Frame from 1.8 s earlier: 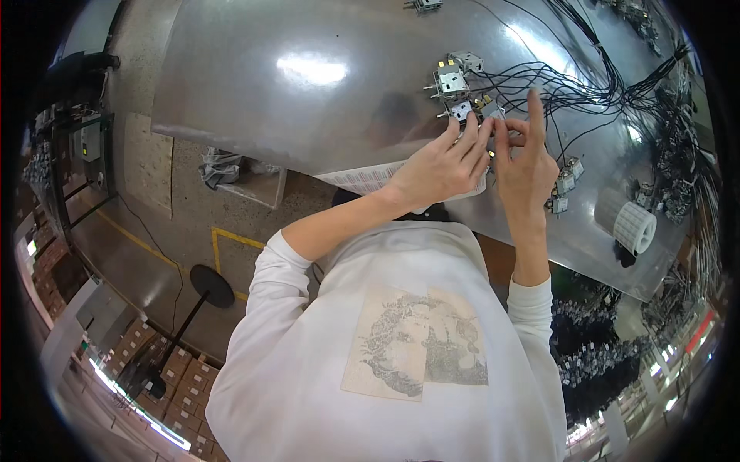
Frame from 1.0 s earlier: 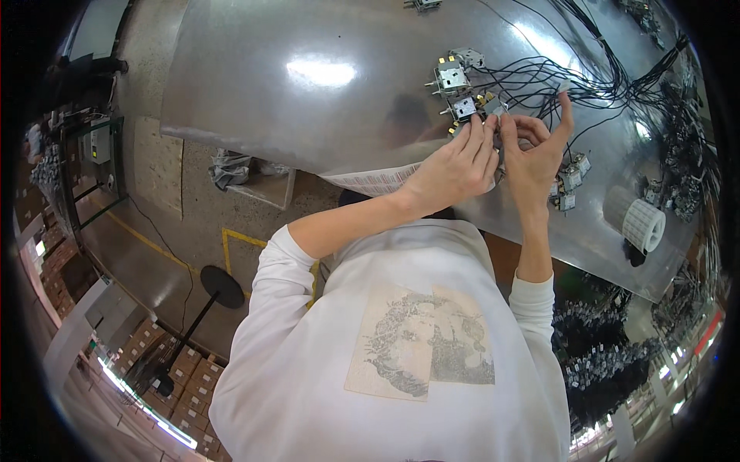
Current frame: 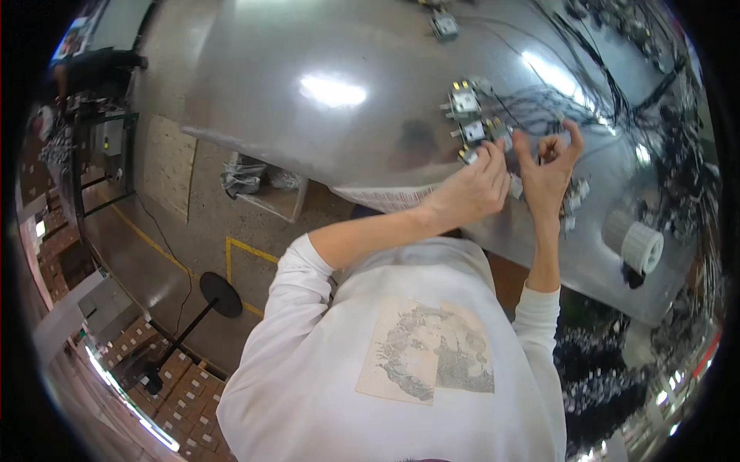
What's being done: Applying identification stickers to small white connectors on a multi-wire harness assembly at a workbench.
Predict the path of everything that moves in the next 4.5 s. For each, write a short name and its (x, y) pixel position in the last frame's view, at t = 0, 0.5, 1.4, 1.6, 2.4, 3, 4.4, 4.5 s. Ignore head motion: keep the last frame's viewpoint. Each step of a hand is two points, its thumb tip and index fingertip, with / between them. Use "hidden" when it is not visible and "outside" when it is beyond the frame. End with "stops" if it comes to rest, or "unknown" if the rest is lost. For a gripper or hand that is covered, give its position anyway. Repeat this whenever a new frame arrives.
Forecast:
wire harness bundle with metal connectors: (518, 120) (534, 134) (522, 135) (536, 140) (545, 131) (530, 127) (529, 133) (530, 135)
left hand: (489, 181)/(486, 162) (493, 189)/(491, 168) (460, 197)/(460, 192) (462, 201)/(461, 198) (485, 209)/(485, 199) (485, 207)/(490, 198) (506, 185)/(511, 171) (504, 188)/(511, 174)
right hand: (518, 141)/(559, 120) (499, 130)/(541, 92) (567, 207)/(561, 162) (587, 203)/(572, 158) (528, 174)/(534, 172) (525, 171)/(529, 168) (533, 137)/(534, 135) (536, 135)/(539, 134)

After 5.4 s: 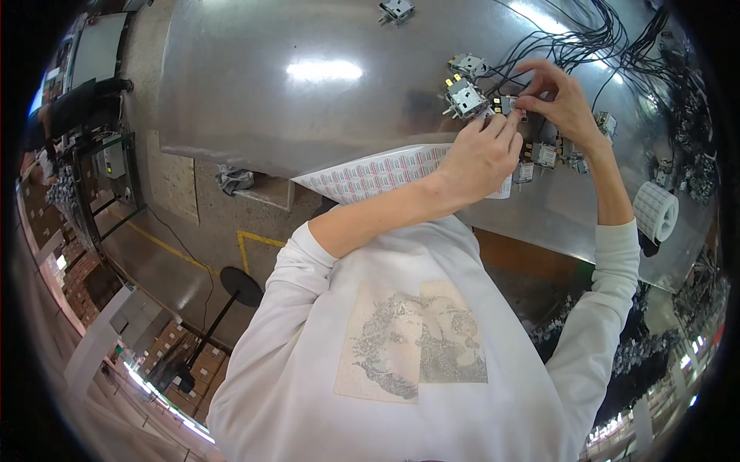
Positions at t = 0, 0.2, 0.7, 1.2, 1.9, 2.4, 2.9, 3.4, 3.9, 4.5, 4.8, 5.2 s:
wire harness bundle with metal connectors: (518, 95) (517, 93) (553, 86) (553, 86) (553, 86) (553, 86) (553, 86) (521, 80) (508, 73) (510, 74) (502, 81) (506, 83)
sheet of sticker labels: (387, 173) (387, 173) (427, 172) (417, 151) (413, 152) (423, 159) (424, 179) (418, 186) (416, 189) (414, 190) stops
left hand: (502, 155)/(506, 136) (502, 154)/(507, 134) (472, 125)/(469, 112) (455, 116)/(430, 113) (446, 102)/(442, 89) (442, 104)/(441, 99) (446, 142)/(447, 134) (454, 140)/(458, 135) (457, 137)/(456, 135) (460, 136)/(461, 132) (457, 140)/(460, 134) (444, 155)/(451, 144)
right hand: (520, 99)/(520, 92) (517, 89)/(522, 81) (511, 154)/(508, 121) (475, 146)/(473, 144) (487, 125)/(491, 114) (472, 118)/(508, 76) (470, 73)/(530, 8) (477, 96)/(542, 68) (479, 95)/(547, 64) (490, 95)/(532, 54) (472, 94)/(519, 40) (495, 112)/(514, 47)

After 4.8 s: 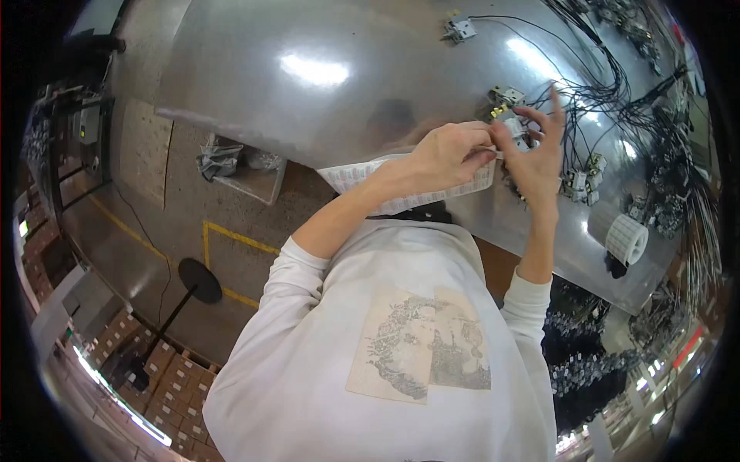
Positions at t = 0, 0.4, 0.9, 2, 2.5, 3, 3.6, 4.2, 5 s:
wire harness bundle with metal connectors: (543, 119) (552, 123) (557, 132) (536, 117) (540, 115) (548, 121) (547, 121) (541, 119) (536, 120)
sheet of sticker labels: (416, 198) (416, 204) (414, 202) (383, 176) (384, 176) (419, 203) stops
left hand: (487, 158)/(489, 153) (473, 169)/(479, 161) (489, 172)/(488, 166) (493, 171)/(494, 159) (489, 168)/(501, 153) (490, 172)/(502, 156) (491, 171)/(488, 169) (492, 170)/(501, 158) (491, 170)/(488, 168)
right hand: (509, 122)/(556, 88) (524, 141)/(556, 94) (567, 182)/(579, 155) (527, 134)/(537, 138) (536, 126)/(554, 127) (533, 145)/(550, 98) (536, 143)/(542, 127) (520, 138)/(526, 139) (520, 138)/(524, 131)

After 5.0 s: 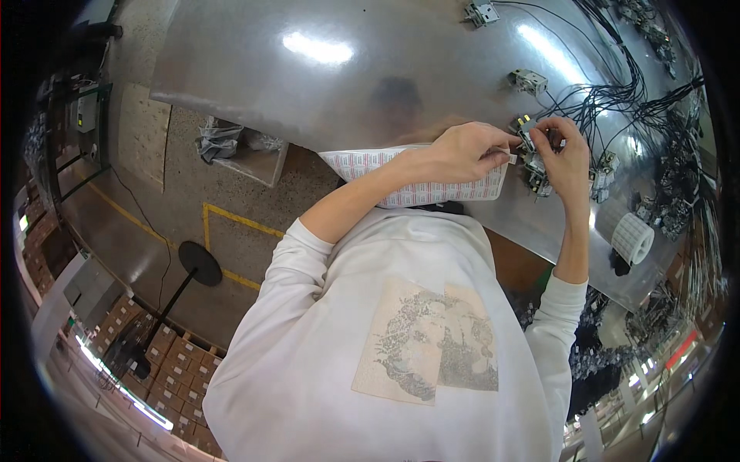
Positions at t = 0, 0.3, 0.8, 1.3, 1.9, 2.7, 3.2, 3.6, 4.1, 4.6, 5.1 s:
wire harness bundle with metal connectors: (561, 115) (567, 114) (597, 125) (597, 125) (608, 123) (594, 129) (585, 120) (582, 118) (575, 115) (583, 120) (583, 120)
sheet of sticker labels: (425, 192) (427, 190) (446, 183) (440, 179) (437, 179) (452, 192) (449, 191) (450, 192) (447, 191) (447, 178) (435, 143)
left hand: (504, 160)/(501, 158) (505, 157)/(503, 153) (516, 143)/(510, 138) (509, 136)/(490, 136) (496, 138)/(483, 137) (521, 162)/(516, 158) (521, 162)/(517, 159) (523, 161)/(517, 157) (522, 159)/(515, 153) (508, 141)/(506, 137) (464, 80)/(461, 76)
right hand: (536, 129)/(540, 122) (541, 120)/(544, 108) (526, 149)/(525, 143) (547, 112)/(551, 99) (540, 120)/(564, 75) (566, 146)/(568, 149) (559, 134)/(563, 138) (557, 132)/(561, 139) (548, 135)/(560, 143) (576, 155)/(583, 170) (470, 138)/(494, 114)

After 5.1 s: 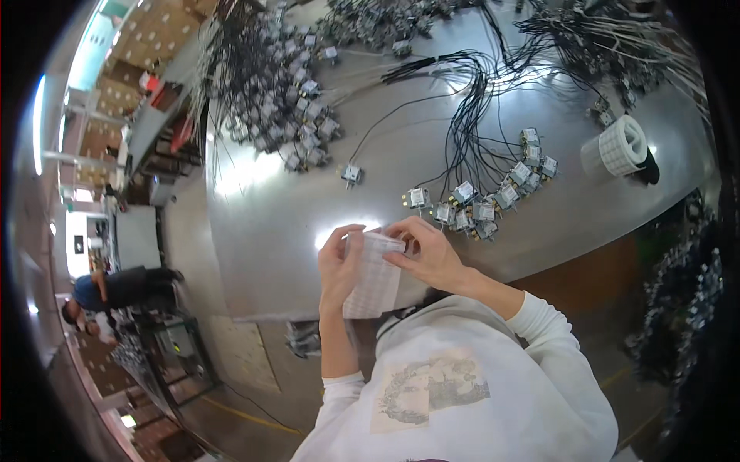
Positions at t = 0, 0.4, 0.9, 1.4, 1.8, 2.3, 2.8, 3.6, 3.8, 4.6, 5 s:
wire harness bundle with metal connectors: (476, 156) (476, 156) (476, 156) (476, 156) (476, 156) (476, 156) (474, 143) (474, 138) (478, 138) (471, 136) (463, 138)
sheet of sticker labels: (373, 275) (374, 271) (376, 270) (363, 278) (364, 287) (367, 286) (370, 288) (375, 285) (375, 285) (368, 286) (364, 283)
left hand: (359, 231)/(362, 226) (355, 222)/(350, 239) (371, 232)/(367, 227) (353, 243)/(351, 240) (349, 264)/(348, 262) (355, 265)/(355, 260) (362, 265)/(361, 261) (364, 262)/(363, 260) (364, 263)/(364, 261) (359, 263)/(356, 262) (355, 260)/(352, 259)
right hand: (390, 256)/(392, 230) (394, 241)/(398, 231) (404, 233)/(407, 222) (387, 239)/(395, 232) (355, 171)/(366, 166) (364, 157)/(376, 154) (364, 158)/(378, 155) (360, 164)/(376, 161) (367, 161)/(386, 158) (472, 110)/(503, 102) (463, 100)/(470, 114)

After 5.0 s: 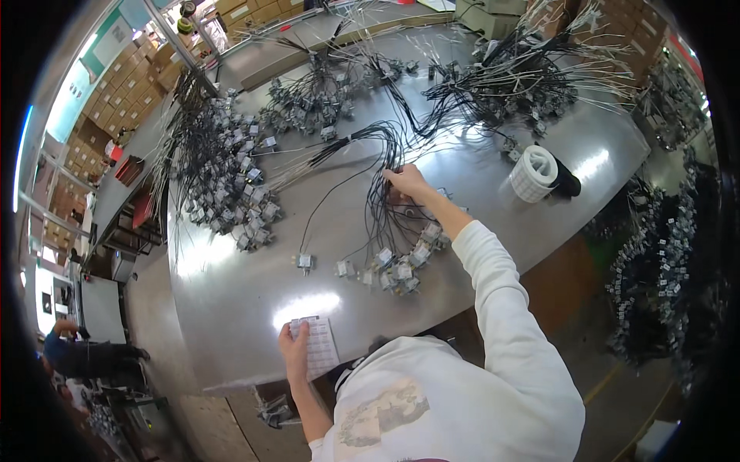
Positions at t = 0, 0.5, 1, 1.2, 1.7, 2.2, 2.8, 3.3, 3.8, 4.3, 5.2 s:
wire harness bundle with metal connectors: (387, 206) (369, 224) (328, 256) (273, 220) (232, 193) (228, 205) hidden hidden hidden hidden hidden
sheet of sticker labels: (317, 344) (318, 345) (324, 342) (326, 344) (325, 345) (329, 347) (331, 353) (328, 354) (319, 356) (314, 352) (317, 349)
large pile of wire harnesses: (220, 167) (220, 167) (220, 167) (220, 167) (220, 167) (211, 170) (214, 167) (205, 160) stops
wire harness bundle with metal connectors: (428, 129) (428, 129) (428, 129) (428, 129) (428, 129) (428, 129) (428, 129) (428, 129) (428, 129) (420, 126) (330, 164)
left hand: (305, 324)/(303, 324) (307, 324)/(306, 324) (310, 326)/(308, 325) (314, 330)/(313, 328) (315, 330)/(312, 328) (319, 333)/(316, 333) (322, 341)/(319, 341) (319, 342)/(315, 342) (310, 342)/(306, 339) (304, 337)/(302, 335) (309, 334)/(306, 330)
right hand: (383, 172)/(391, 183) (354, 211)/(363, 190) (295, 300)/(294, 299) (226, 244)/(220, 232) (228, 169)/(228, 126) (266, 254)/(243, 234) (243, 214)/(223, 203) (234, 209)/(212, 199) (353, 157)/(352, 136) (399, 130)/(411, 120) (303, 92)/(323, 108)

